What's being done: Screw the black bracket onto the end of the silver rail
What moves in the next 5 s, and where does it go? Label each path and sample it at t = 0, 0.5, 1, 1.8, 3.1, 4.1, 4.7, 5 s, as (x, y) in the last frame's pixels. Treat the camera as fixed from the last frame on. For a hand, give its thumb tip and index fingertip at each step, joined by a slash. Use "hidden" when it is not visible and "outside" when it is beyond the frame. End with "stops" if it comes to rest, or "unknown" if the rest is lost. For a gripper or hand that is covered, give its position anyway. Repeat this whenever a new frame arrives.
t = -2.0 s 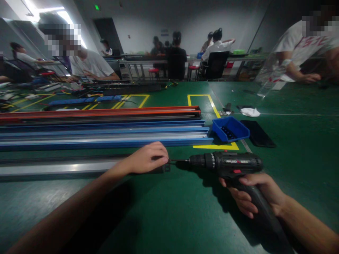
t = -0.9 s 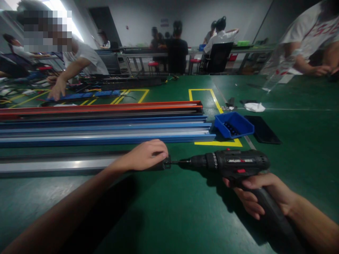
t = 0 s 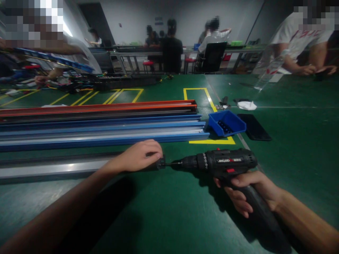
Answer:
black cordless drill: (233, 171) (235, 175) (243, 166) (242, 167) (236, 171) (233, 172) stops
left hand: (161, 156)/(161, 160) (161, 154)/(164, 156) (160, 167)/(166, 152) (159, 157)/(163, 157) (162, 154)/(162, 157) stops
right hand: (233, 182)/(220, 185) (234, 183)/(222, 190) (239, 171)/(227, 180) (238, 171)/(226, 181) (239, 187)/(223, 185) (237, 188)/(220, 186) (235, 183)/(218, 186) (236, 186)/(217, 188)

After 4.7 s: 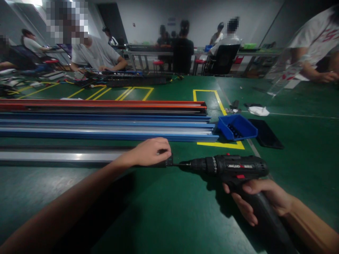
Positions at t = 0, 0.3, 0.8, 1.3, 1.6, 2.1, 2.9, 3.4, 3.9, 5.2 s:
right hand: (244, 188)/(226, 189) (245, 191)/(225, 191) (242, 193)/(221, 189) (239, 191)/(230, 192) (238, 189)/(232, 192) (238, 189)/(229, 192) stops

